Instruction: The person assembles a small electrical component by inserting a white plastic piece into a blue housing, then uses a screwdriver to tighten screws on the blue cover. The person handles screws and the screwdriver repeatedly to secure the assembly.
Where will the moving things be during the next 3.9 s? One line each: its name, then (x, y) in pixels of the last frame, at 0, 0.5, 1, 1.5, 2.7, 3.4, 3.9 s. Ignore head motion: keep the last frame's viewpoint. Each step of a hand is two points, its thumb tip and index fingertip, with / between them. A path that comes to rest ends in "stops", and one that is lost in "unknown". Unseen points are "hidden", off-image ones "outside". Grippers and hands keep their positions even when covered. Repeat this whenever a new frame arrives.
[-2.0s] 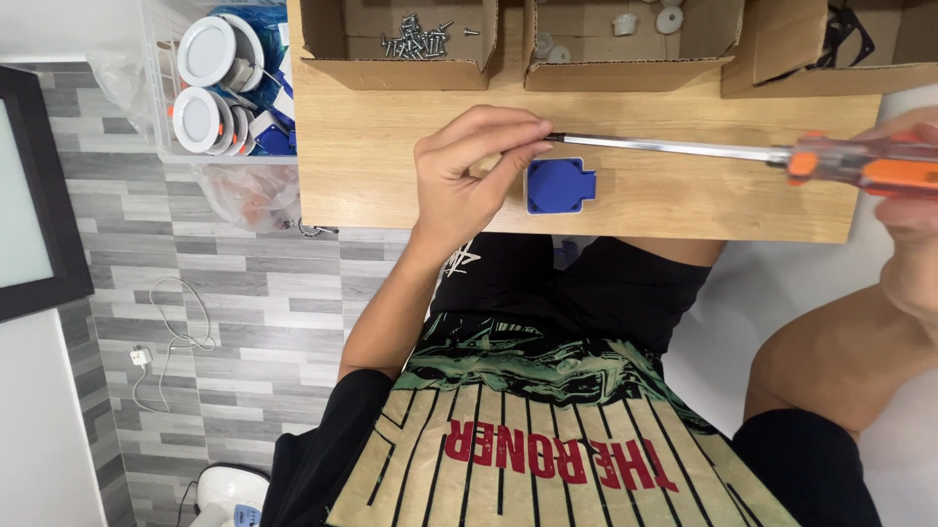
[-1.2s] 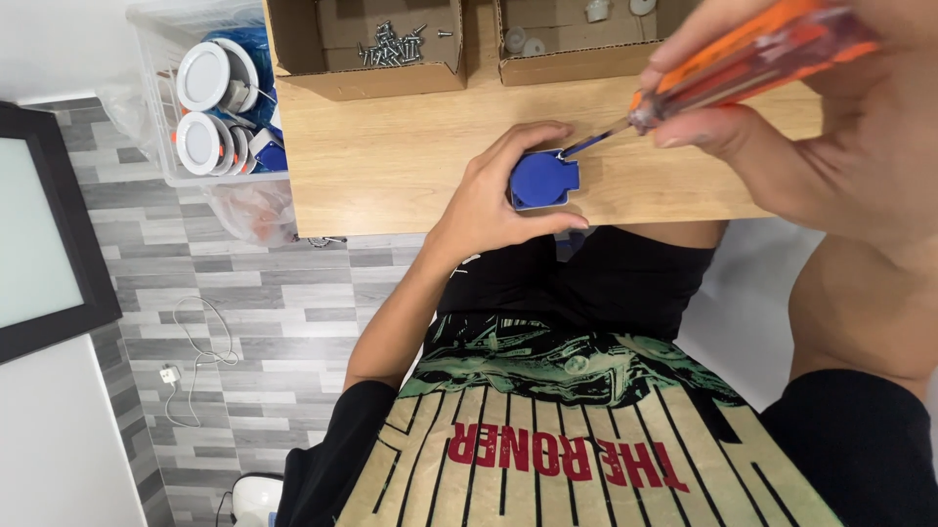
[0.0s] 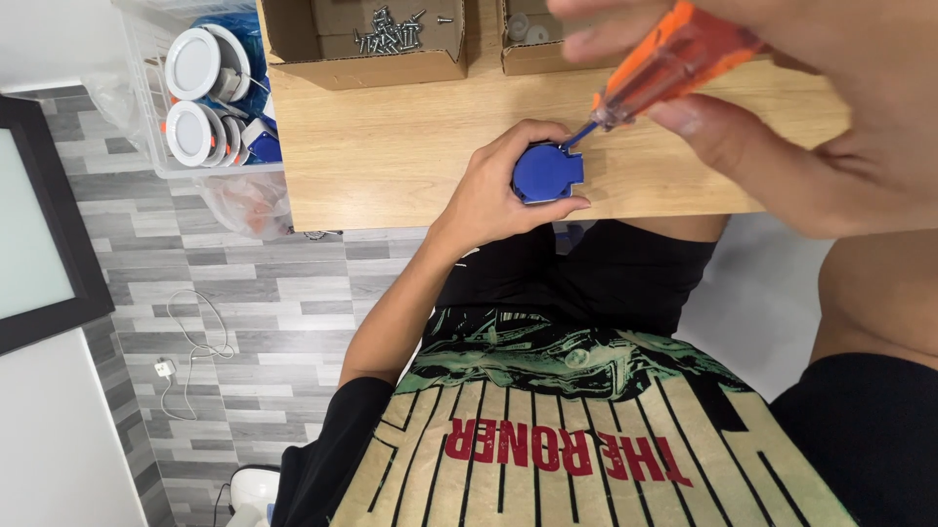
orange-handled screwdriver: (619, 107) (625, 100) (610, 119) (600, 108) (603, 118) (607, 127) (609, 135)
right hand: (666, 97)/(613, 48) (560, 139)/(668, 70) (637, 132)/(608, 22) (555, 165)/(606, 23) (610, 164)/(596, 32) (646, 120)/(625, 137) (559, 192)/(680, 114)

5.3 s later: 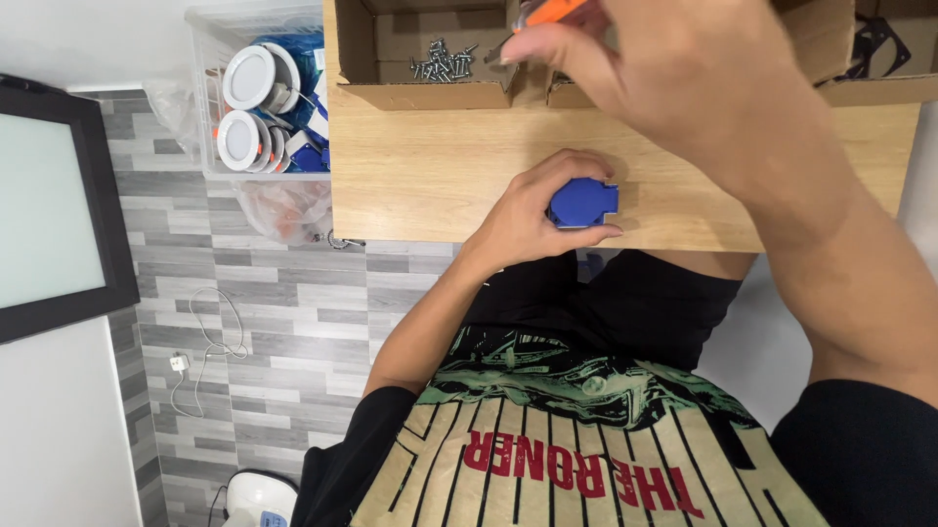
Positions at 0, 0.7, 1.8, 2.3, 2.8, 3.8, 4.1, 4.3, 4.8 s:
orange-handled screwdriver: (539, 12) hidden (829, 124) (809, 150) (740, 188) (673, 184) (668, 179) (674, 184) (665, 187)
blue socket housing with cover: (582, 203) (576, 199) (568, 188) (568, 188) (570, 189) (566, 200) stops
small silver screw: hidden hidden (543, 130) (565, 162) (592, 203) stops
left hand: (620, 236)/(606, 183) (607, 232)/(588, 165) (543, 137)/(535, 133) (570, 177)/(565, 164) (570, 216)/(596, 180) (588, 242)/(590, 185) stops

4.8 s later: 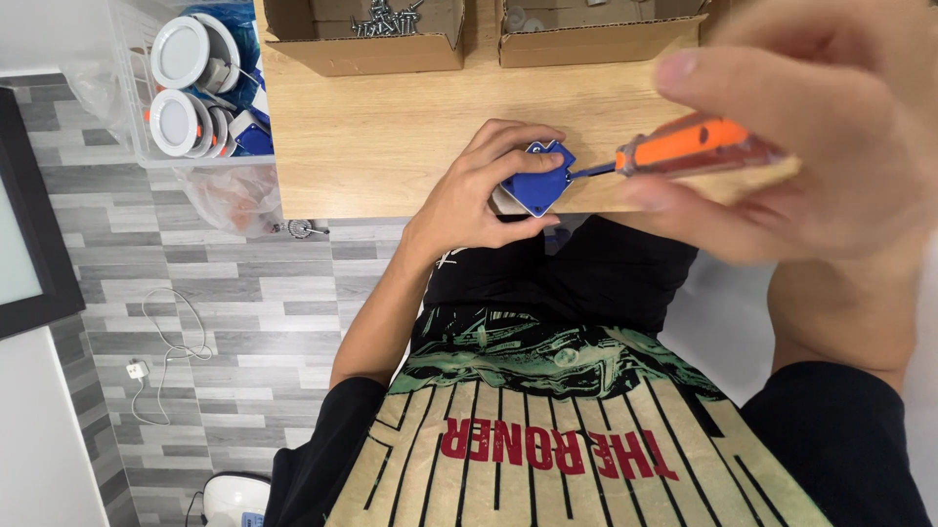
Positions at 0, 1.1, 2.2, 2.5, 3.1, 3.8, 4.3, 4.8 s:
orange-handled screwdriver: (638, 158) (648, 170) (638, 169) (633, 167) (637, 169) (632, 163) (623, 177) (628, 160)
right hand: (624, 198)/(681, 75) (729, 172)/(700, 75) (663, 201)/(680, 91) (607, 203)/(685, 80) (660, 196)/(672, 106) (691, 170)/(649, 78) (601, 219)/(655, 108) (703, 143)/(642, 96)

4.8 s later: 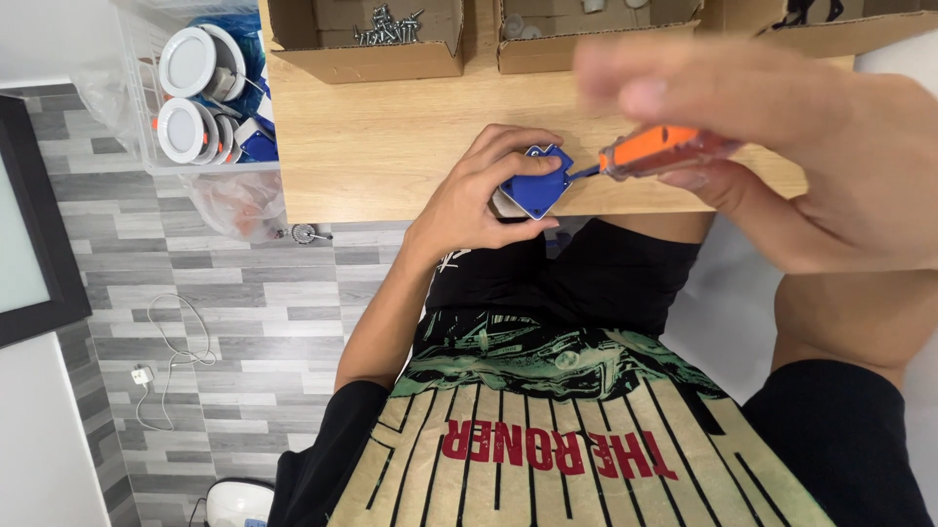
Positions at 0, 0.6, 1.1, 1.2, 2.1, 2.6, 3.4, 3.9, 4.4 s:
orange-handled screwdriver: (619, 161) (615, 174) (616, 134) (614, 133) (507, 6) (506, 13) (686, 82) (718, 221) (712, 229)
blue socket housing with cover: (535, 183) (536, 184) (541, 178) (542, 176) (549, 183) (555, 185) (538, 158) stops
small silver screw: (533, 152) (530, 156) (523, 160) (523, 158) (533, 164) (540, 169) (519, 139) stops
small silver screw: (566, 179) (567, 178) (554, 155) (551, 154) (570, 164) (577, 166) (561, 142) stops
small silver screw: hidden hidden hidden hidden hidden (411, 3) (461, 52) (529, 216) (517, 227)
left hand: (561, 225)/(557, 166) (563, 234)/(555, 169) (581, 218)/(549, 153) (583, 217)/(550, 154) (590, 220)/(556, 159) (596, 219)/(562, 160) (518, 192)/(489, 125) (538, 222)/(531, 179) (519, 229)/(523, 214)
right hand: (692, 144)/(629, 99) (605, 232)/(665, 153) (578, 116)/(656, 143) (579, 139)/(641, 128) (545, 26)/(572, 28) (535, 19)/(536, 35) (763, 102)/(828, 69) (785, 234)/(823, 213) (777, 239)/(815, 218)

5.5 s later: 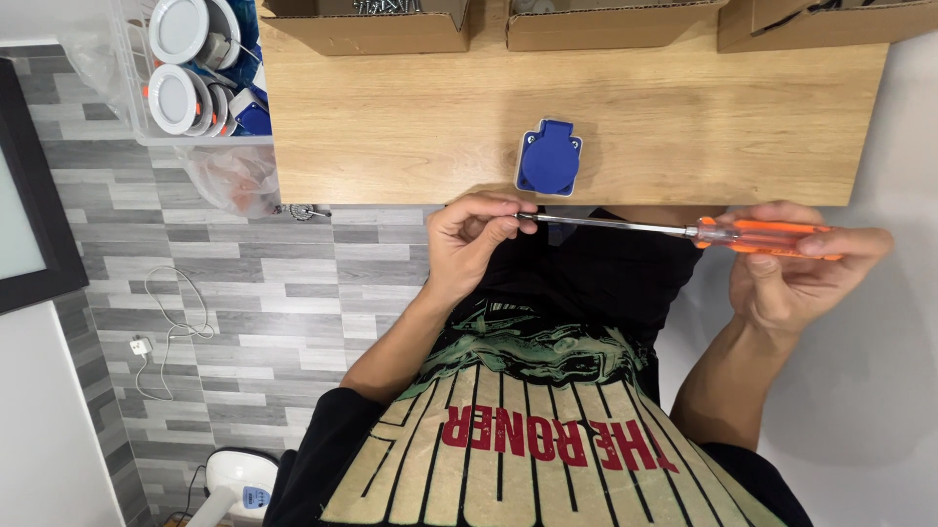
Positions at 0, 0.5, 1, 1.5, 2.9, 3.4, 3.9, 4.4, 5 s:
orange-handled screwdriver: (706, 233) (736, 246) (772, 233) (759, 175) (702, 162) (691, 169) (690, 164) (694, 171) (690, 186)
blue socket housing with cover: (548, 160) (548, 160) (545, 165) (557, 190) (567, 195) stops
small silver screw: (529, 139) (529, 139) (529, 171) (528, 200) (539, 206) stops
small silver screw: (575, 143) (575, 143) (569, 145) (549, 160) (556, 166) stops
small silver screw: (517, 215) (515, 253) (589, 244) (590, 182) (603, 184) stops
left hand: (515, 222)/(516, 209) (524, 262)/(523, 239) (541, 202)/(560, 155) (589, 233)/(556, 174) (580, 231)/(569, 183) stops
right hand: (755, 253)/(811, 249) (804, 259)/(851, 225) (932, 260)/(854, 177) (921, 215)/(857, 194) (709, 173)/(748, 132) (689, 186)/(743, 141) (712, 197)/(736, 110) (699, 218)/(782, 53) (672, 222)/(767, 110)

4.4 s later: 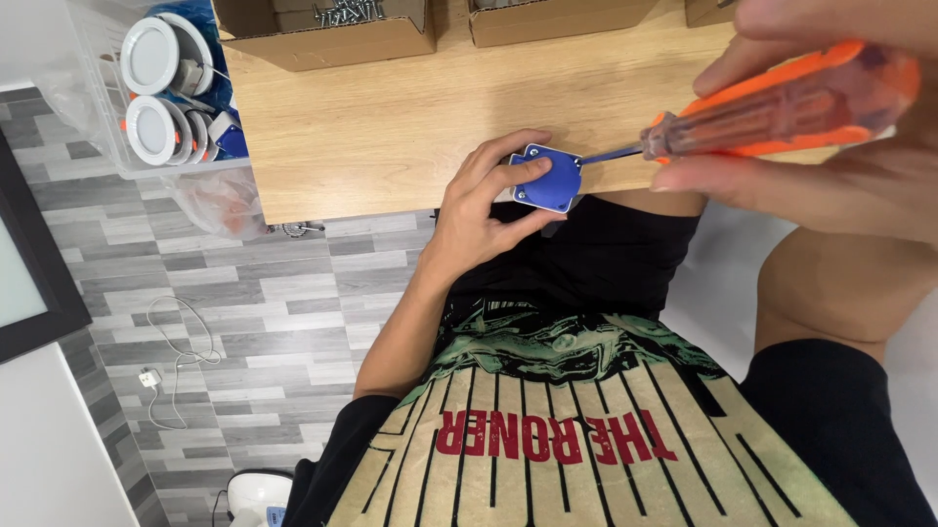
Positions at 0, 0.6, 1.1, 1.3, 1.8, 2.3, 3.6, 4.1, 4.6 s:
orange-handled screwdriver: (665, 139) (664, 155) (663, 151) (656, 139) (670, 140) (653, 147) (651, 147) (643, 145) (638, 137)
right hand: (677, 187)/(740, 6) (650, 194)/(732, 67) (661, 147)/(663, 128) (620, 179)/(716, 32) (709, 159)/(707, 11) (607, 189)/(674, 49) (596, 192)/(663, 57) (616, 174)/(635, 35) (641, 157)/(615, 64)

